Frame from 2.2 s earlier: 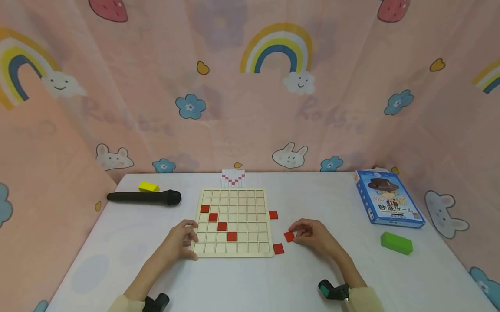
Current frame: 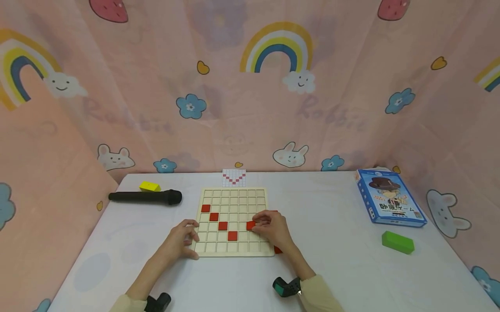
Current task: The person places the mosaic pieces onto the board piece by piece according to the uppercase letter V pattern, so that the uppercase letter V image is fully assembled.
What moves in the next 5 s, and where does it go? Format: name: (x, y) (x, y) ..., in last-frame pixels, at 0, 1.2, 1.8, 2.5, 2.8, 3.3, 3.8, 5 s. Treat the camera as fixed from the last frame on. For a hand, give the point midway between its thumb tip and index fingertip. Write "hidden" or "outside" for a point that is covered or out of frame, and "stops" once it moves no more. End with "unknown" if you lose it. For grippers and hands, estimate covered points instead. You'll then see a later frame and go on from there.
red square mosaic tile: (274, 214) (274, 214) (275, 209) (268, 210) (265, 212) (259, 214) (256, 216) (253, 216)
right hand: (260, 223) (283, 213) (284, 208) (277, 208) (273, 209) (267, 211) (265, 213) (286, 238)

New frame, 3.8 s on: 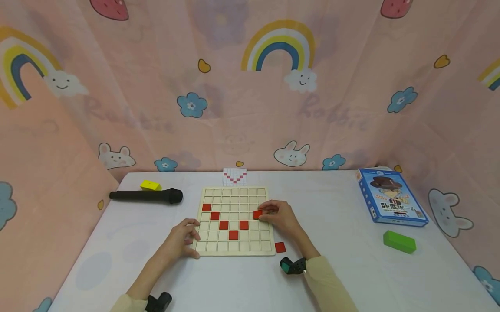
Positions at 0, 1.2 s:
right hand: (266, 212) (287, 237)

